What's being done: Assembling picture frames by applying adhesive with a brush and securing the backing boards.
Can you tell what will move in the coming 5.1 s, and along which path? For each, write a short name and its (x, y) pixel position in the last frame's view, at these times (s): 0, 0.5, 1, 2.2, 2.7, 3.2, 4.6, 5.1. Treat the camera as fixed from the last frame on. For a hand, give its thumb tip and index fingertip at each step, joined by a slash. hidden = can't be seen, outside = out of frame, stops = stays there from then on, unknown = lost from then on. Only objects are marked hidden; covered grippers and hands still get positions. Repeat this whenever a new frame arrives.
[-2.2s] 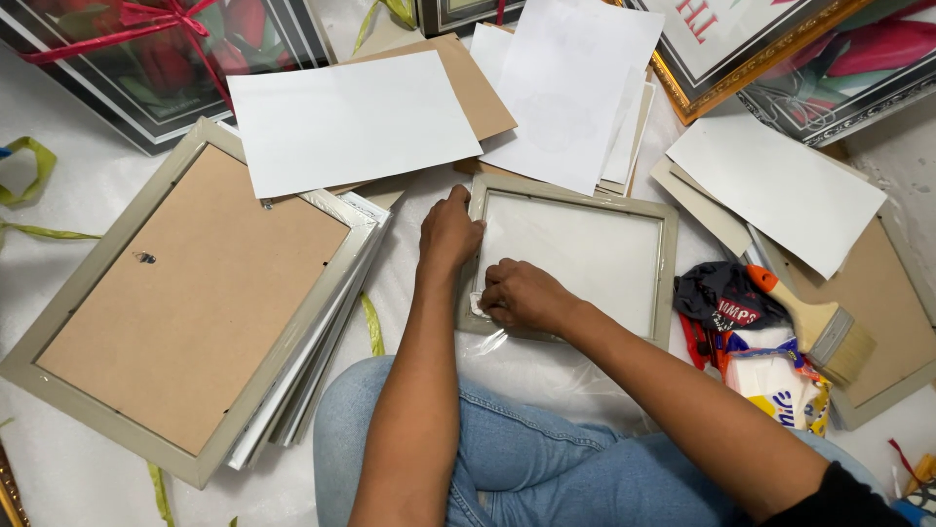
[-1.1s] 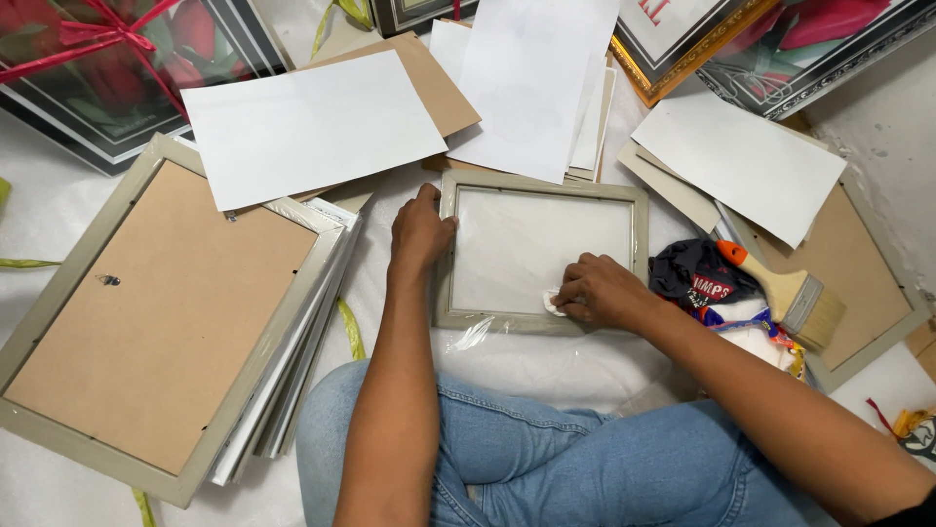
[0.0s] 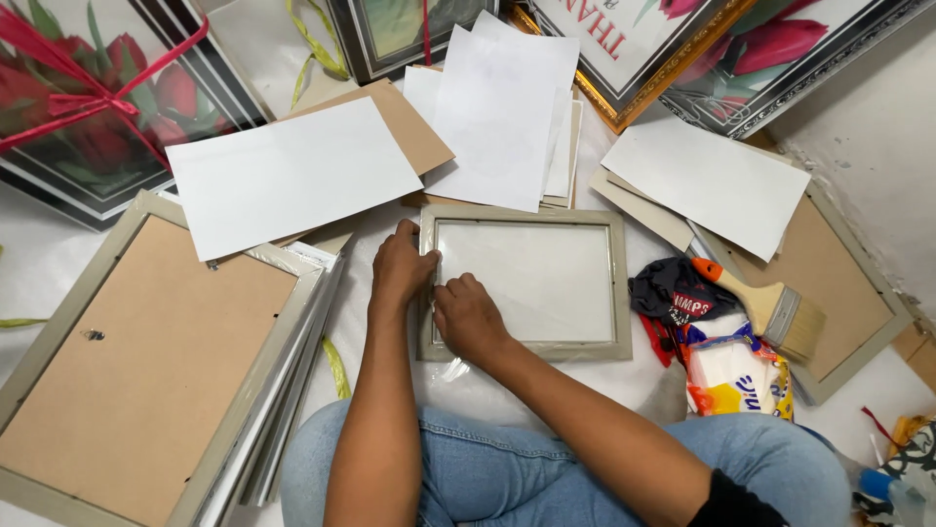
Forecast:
crumpled white tissue: hidden (587, 286) hidden (605, 244) (583, 241) (588, 234) (559, 257) (470, 261)
left hand: (437, 255)/(418, 235) (437, 254)/(417, 234) (534, 306)/(536, 273) (635, 281)/(589, 242) (580, 273)/(586, 245) (596, 256)/(586, 237) (553, 285)/(559, 266) (464, 274)/(469, 273)
right hand: (436, 306)/(439, 303) (588, 304)/(589, 281) (573, 292)/(555, 275) (783, 230)/(770, 211) (770, 233)/(757, 216) (759, 236)/(745, 220) stops

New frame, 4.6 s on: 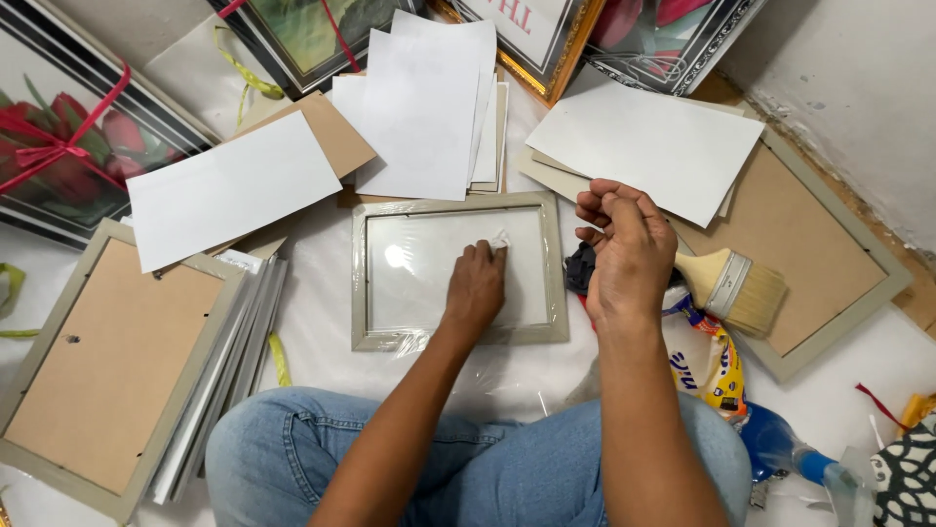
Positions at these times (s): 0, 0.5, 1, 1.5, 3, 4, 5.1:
crumpled white tissue: (499, 242) (406, 256) hidden hidden hidden hidden hidden
left hand: (494, 271)/(501, 251) (400, 268)/(407, 267) (531, 281)/(531, 279) (389, 293)/(392, 292) (398, 324)/(401, 321) (414, 322)/(418, 317) (381, 233)/(385, 234)
right hand: (607, 200)/(596, 184) (608, 198)/(595, 183) (617, 197)/(607, 182) (610, 197)/(600, 182) (574, 207)/(564, 195) (577, 205)/(567, 192) (572, 199)/(564, 188)

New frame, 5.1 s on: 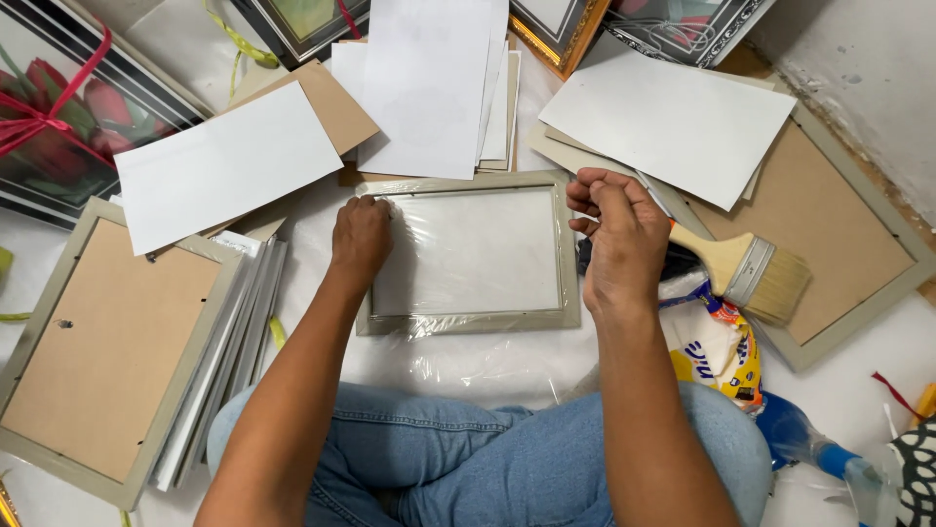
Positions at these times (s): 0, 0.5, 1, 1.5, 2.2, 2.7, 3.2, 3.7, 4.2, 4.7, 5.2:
left hand: (380, 215)/(385, 215) (389, 276)/(391, 273) (418, 259)/(417, 259) (421, 225)/(421, 224) (475, 259)/(472, 260) (481, 214)/(482, 213) (503, 307)/(505, 307) (522, 194)/(524, 192) (539, 295)/(539, 299) (538, 233)/(538, 228) (477, 215)/(474, 216)
right hand: (595, 189)/(584, 175) (590, 196)/(578, 181) (575, 195)/(564, 182) (575, 194)/(561, 183) (582, 200)/(568, 186) (591, 191)/(577, 178) (610, 205)/(597, 190) (627, 188)/(613, 169) (639, 197)/(625, 179) (650, 187)/(635, 170) (646, 195)/(633, 175)

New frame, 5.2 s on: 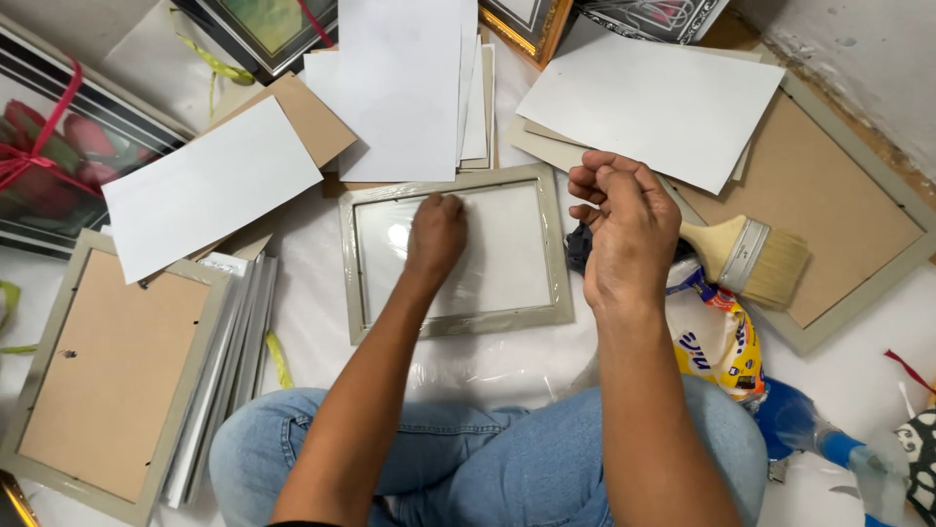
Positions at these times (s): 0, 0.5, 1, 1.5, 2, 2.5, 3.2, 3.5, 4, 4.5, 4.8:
wide paintbrush with orange-tipped handle: (722, 249) (722, 249) (722, 249) (722, 249) (722, 249) (691, 213) (709, 136) (373, 268) (504, 261) (358, 254) (521, 215)
left hand: (461, 210)/(458, 212) (462, 264)/(461, 266) (483, 288)/(482, 286) (461, 256)/(459, 248) (571, 263)/(575, 233) (283, 253)/(284, 250) (284, 236)/(275, 226) (297, 232)/(282, 222) stops
right hand: (603, 174)/(590, 156) (602, 179)/(588, 161) (611, 179)/(596, 161) (588, 170)/(574, 155) (716, 148)/(699, 128) (680, 216)/(684, 196) (673, 131)/(666, 128) (360, 263)/(353, 248) (487, 260)/(496, 252) (345, 251)/(351, 243) (514, 203)/(518, 200)

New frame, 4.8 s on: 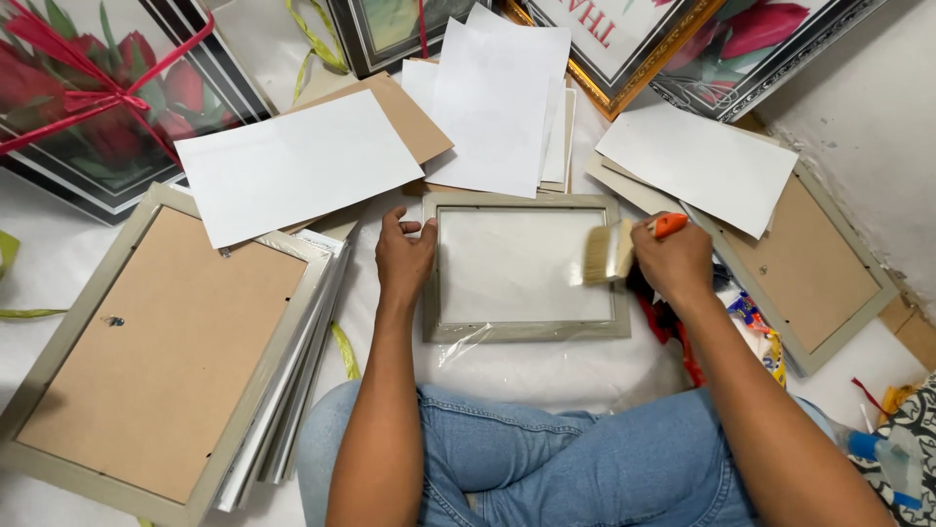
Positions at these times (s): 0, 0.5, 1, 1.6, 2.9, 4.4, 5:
wide paintbrush with orange-tipped handle: (627, 246) (500, 221) (600, 224) (620, 279) (491, 223) (627, 261) (479, 216)
left hand: (433, 224)/(404, 213) (433, 236)/(411, 224) (437, 233)/(413, 222) (436, 231)/(413, 220) (449, 260)/(418, 232) (448, 263)/(417, 234) (431, 245)/(417, 233)
right hand: (643, 234)/(640, 233) (507, 210)/(505, 208) (608, 215)/(606, 209) (626, 274)/(628, 271) (498, 211)/(495, 211) (630, 257)/(644, 270) (468, 218)/(477, 220)

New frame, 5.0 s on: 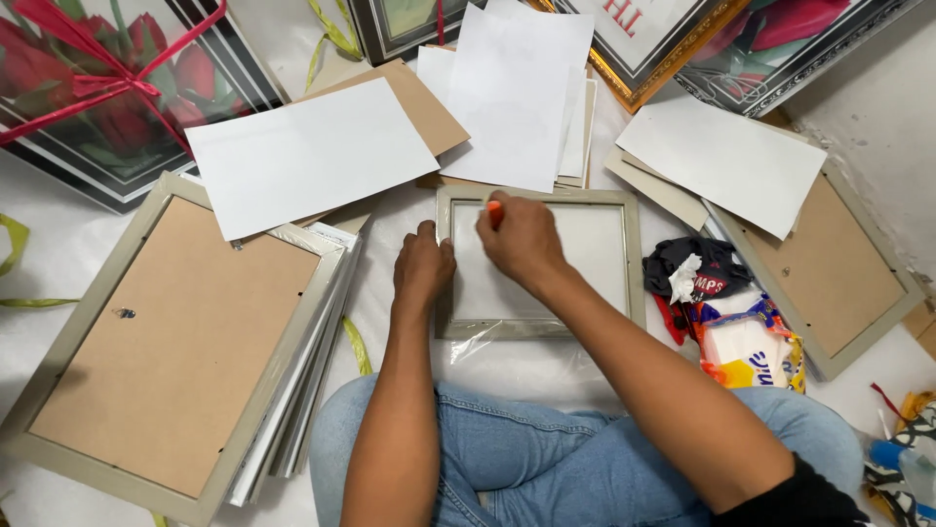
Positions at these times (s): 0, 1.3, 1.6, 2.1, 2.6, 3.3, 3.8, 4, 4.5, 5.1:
wide paintbrush with orange-tipped handle: (496, 215) (596, 278) (628, 273) (600, 256) (503, 222) (800, 205) (789, 236) (822, 242) (802, 241) (853, 248)
right hand: (484, 218)/(494, 220) (602, 272)/(601, 268) (626, 265)/(627, 263) (607, 247)/(610, 249) (499, 211)/(501, 215) (771, 231)/(781, 209) (737, 280)/(749, 228) (733, 252)/(727, 216) (734, 270)/(783, 259) (839, 225)/(863, 232)

